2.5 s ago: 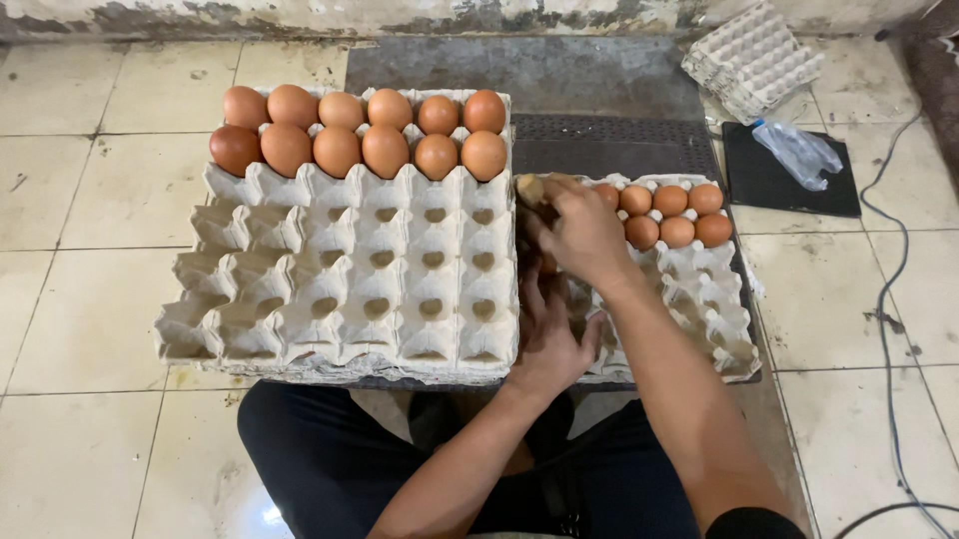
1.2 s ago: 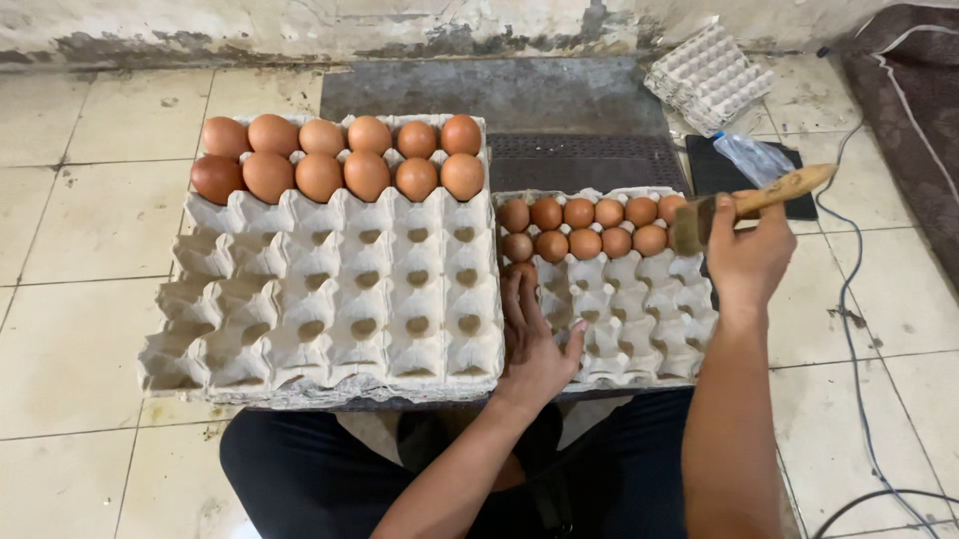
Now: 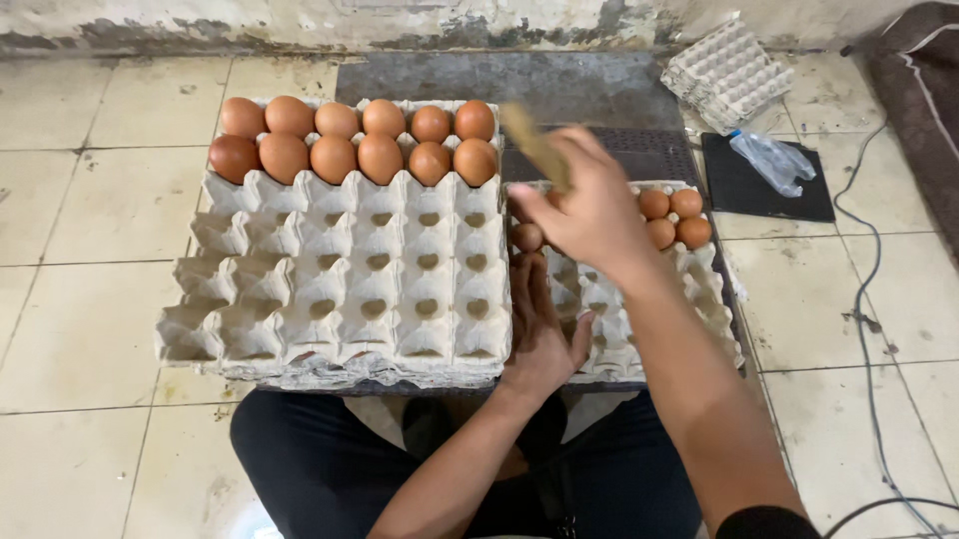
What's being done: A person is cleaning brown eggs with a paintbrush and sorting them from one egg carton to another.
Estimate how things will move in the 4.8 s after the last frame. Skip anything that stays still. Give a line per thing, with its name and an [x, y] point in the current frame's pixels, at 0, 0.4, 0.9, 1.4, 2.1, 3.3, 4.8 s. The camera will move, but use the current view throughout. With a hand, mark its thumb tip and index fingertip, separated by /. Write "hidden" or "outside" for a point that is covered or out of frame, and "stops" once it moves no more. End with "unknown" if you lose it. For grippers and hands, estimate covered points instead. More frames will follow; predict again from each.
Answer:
wooden-handled paintbrush: [536, 147] [482, 124] [607, 255] [667, 315] [685, 361] [663, 369] [708, 357]
brown egg: [475, 160] [475, 159] [576, 288] [546, 306] [571, 315] [562, 318] [581, 327]
left hand: [591, 313]/[541, 260] [591, 315]/[538, 262] [599, 329]/[556, 279] [556, 318]/[539, 272] [568, 323]/[583, 284] [550, 311]/[564, 294] [603, 345]/[566, 279]
right hand: [516, 189]/[530, 153] [475, 189]/[493, 146] [566, 309]/[587, 271] [609, 318]/[657, 267] [622, 338]/[637, 313] [594, 334]/[600, 318] [627, 345]/[642, 327]

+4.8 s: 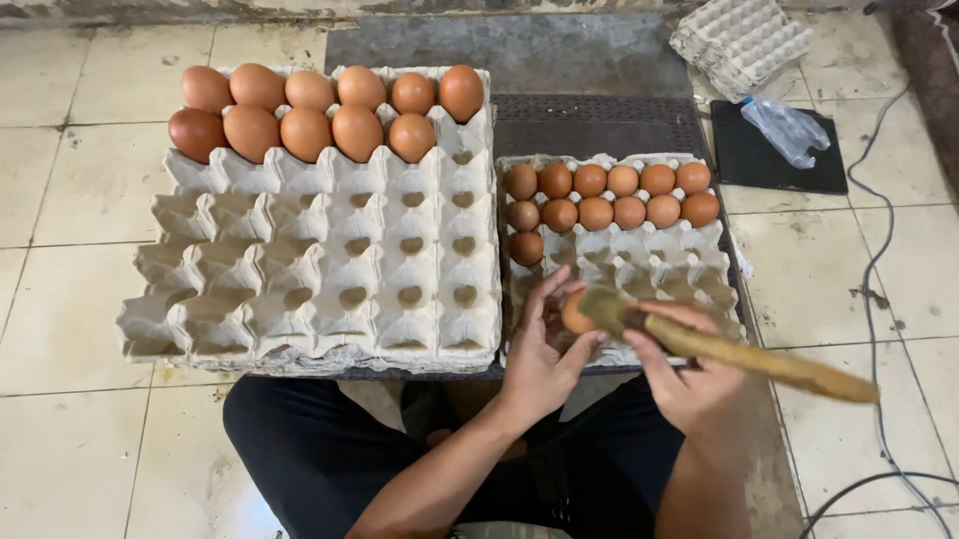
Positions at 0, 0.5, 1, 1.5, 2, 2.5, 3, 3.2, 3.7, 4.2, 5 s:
wooden-handled paintbrush: [712, 347] [658, 376] [705, 342] [657, 392] [674, 370] [713, 334] [691, 345] [716, 375] [690, 376] [673, 394] [653, 259]
brown egg: [578, 313] [584, 314] [578, 316] [561, 309] [552, 310] [580, 316] [586, 321] [580, 318] [569, 314] [578, 311] [606, 271]
left hand: [601, 333]/[563, 264] [595, 353]/[557, 271] [593, 341]/[575, 275] [545, 327]/[562, 287] [544, 315]/[573, 293] [587, 335]/[571, 278] [591, 343]/[581, 282] [586, 345]/[576, 283] [550, 311]/[573, 284] [564, 315]/[593, 292] [550, 314]/[564, 307]
right hand: [626, 334]/[643, 314] [599, 366]/[597, 351] [625, 325]/[637, 302] [574, 358]/[578, 337] [597, 325]/[603, 303] [623, 315]/[644, 301] [618, 315]/[631, 300] [619, 357]/[636, 332] [611, 333]/[633, 312] [604, 342]/[618, 316] [599, 287]/[619, 245]

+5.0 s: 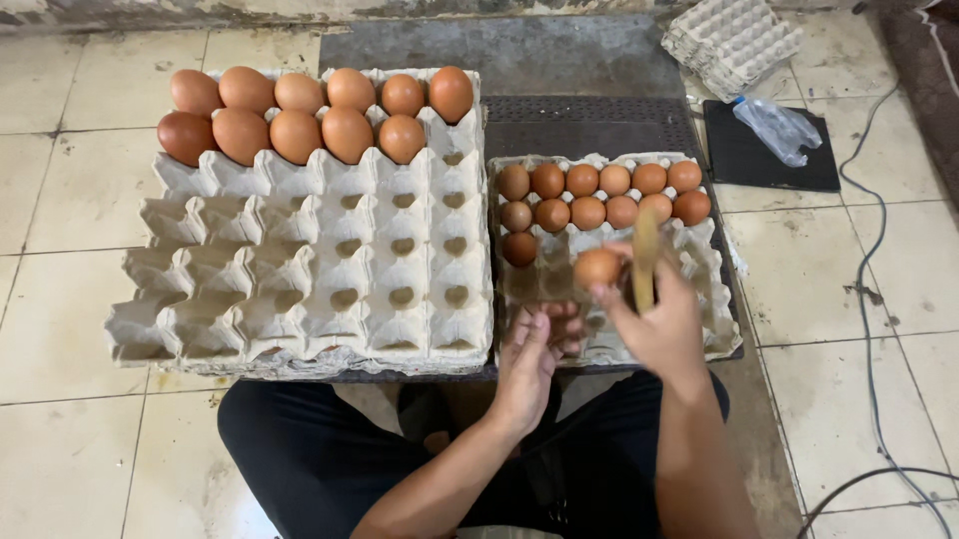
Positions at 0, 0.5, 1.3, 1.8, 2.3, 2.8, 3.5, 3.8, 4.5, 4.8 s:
wooden-handled paintbrush: [644, 258] [545, 229] [428, 39] [624, 68] [608, 299] [656, 325] [672, 322] [688, 319] [677, 308] [675, 323]
brown egg: [596, 269] [554, 249] stops
reddish-brown egg: [450, 91] [450, 91] [449, 91] [566, 121] [570, 298] [545, 284] [549, 297] [557, 297] [569, 308] [561, 299]
left hand: [542, 313]/[557, 306] [567, 352]/[567, 361] [587, 358]/[577, 339] [584, 361]/[577, 331] [577, 306]/[581, 257] [546, 299]/[533, 245] [546, 307]/[564, 269] [552, 309]/[566, 269] [583, 317]/[570, 271] [576, 311]/[560, 260]
right hand: [591, 286]/[610, 243] [560, 262]/[565, 235] [432, 125]/[452, 68] [548, 150]/[566, 92] [585, 327]/[598, 279] [613, 333]/[641, 296] [599, 322]/[618, 310] [619, 302]/[650, 290] [613, 304]/[631, 294] [604, 314]/[615, 301]

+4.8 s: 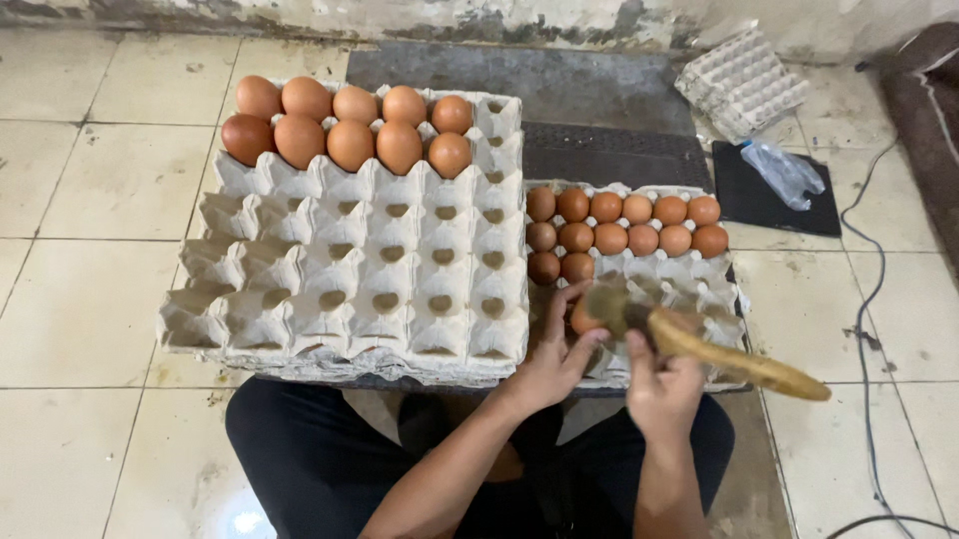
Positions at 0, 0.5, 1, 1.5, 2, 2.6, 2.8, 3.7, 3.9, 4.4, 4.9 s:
wooden-handled paintbrush: [697, 347] [697, 350] [647, 357] [672, 343] [725, 339] [670, 365] [694, 358] [670, 371] [708, 369] [669, 386] [670, 373]
reddish-brown egg: [587, 317] [596, 319] [596, 307] [591, 314] [584, 310] [578, 312] [580, 307] [579, 307] [596, 316] [568, 326] [574, 328]
left hand: [603, 330]/[590, 280] [622, 337]/[604, 293] [599, 332]/[585, 274] [595, 337]/[585, 278] [598, 329]/[579, 283] [594, 319]/[574, 285] [597, 323]/[579, 284] [572, 323]/[582, 279] [598, 330]/[598, 282] [556, 314]/[574, 299] [568, 326]/[580, 295]
right hand: [628, 335]/[638, 323] [636, 322]/[651, 317] [600, 345]/[595, 342] [621, 327]/[630, 322] [667, 325]/[677, 317] [620, 340]/[648, 335] [637, 335]/[655, 322] [613, 353]/[627, 334] [648, 340]/[670, 322] [610, 364]/[621, 341] [615, 340]/[636, 323]

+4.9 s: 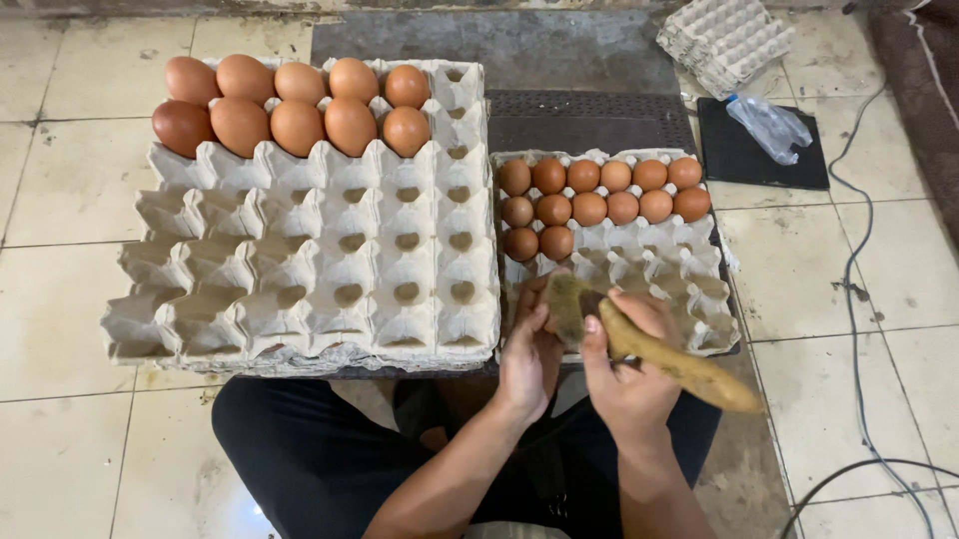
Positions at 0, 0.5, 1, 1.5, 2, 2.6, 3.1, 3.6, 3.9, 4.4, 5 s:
wooden-handled paintbrush: [647, 347] [624, 358] [688, 329] [695, 323] [719, 340] [700, 346] [664, 367] [670, 375] [699, 360] [727, 337] [729, 345]
reddish-brown egg: [551, 305] [539, 304] [554, 324] [564, 305] [569, 307] [568, 308] [566, 319] [574, 321] stops
left hand: [545, 304]/[556, 270] [520, 305]/[528, 279] [543, 310]/[558, 288] [585, 323]/[558, 262] [573, 321]/[564, 281] [590, 328]/[549, 267] [579, 332]/[566, 281] [602, 343]/[577, 297] [598, 337]/[579, 286] [584, 338]/[576, 282] [578, 336]/[572, 278]
right hand: [591, 317]/[611, 298] [566, 333]/[580, 313] [620, 314]/[639, 294] [623, 324]/[645, 303] [647, 325]/[662, 314] [629, 322]/[637, 317] [614, 345]/[614, 335] [617, 354]/[619, 333] [629, 341]/[639, 326] [653, 329]/[665, 320] [649, 325]/[656, 319]

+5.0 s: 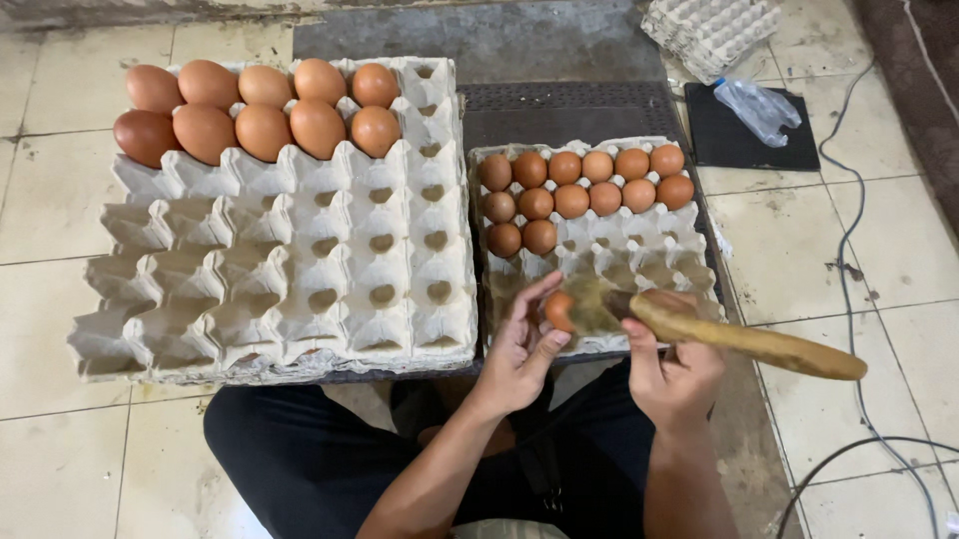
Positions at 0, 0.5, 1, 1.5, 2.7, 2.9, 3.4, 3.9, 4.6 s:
wooden-handled paintbrush: [707, 332] [677, 346] [677, 337] [721, 353] [574, 213] [577, 212] [376, 79] [327, 92] [576, 275]
reddish-brown egg: [562, 310] [562, 307] [546, 296] [555, 304] [573, 234] stops
brown egg: [375, 130] [375, 130] [375, 130] [375, 130] [375, 130] [375, 130] [375, 130] [365, 121] [550, 290]
left hand: [558, 330]/[550, 271] [556, 327]/[553, 270] [537, 311]/[538, 281] [562, 325]/[548, 279] [568, 321]/[558, 296] [567, 322]/[558, 299] [567, 331]/[565, 307] [568, 330]/[566, 305] [546, 282]/[566, 269]
right hand: [627, 316]/[634, 309] [602, 331]/[611, 323] [608, 317]/[621, 311] [652, 328]/[665, 313] [585, 255]/[590, 221] [584, 253]/[589, 216] [387, 151]/[399, 85] [358, 140]/[343, 94] [559, 315]/[568, 266]

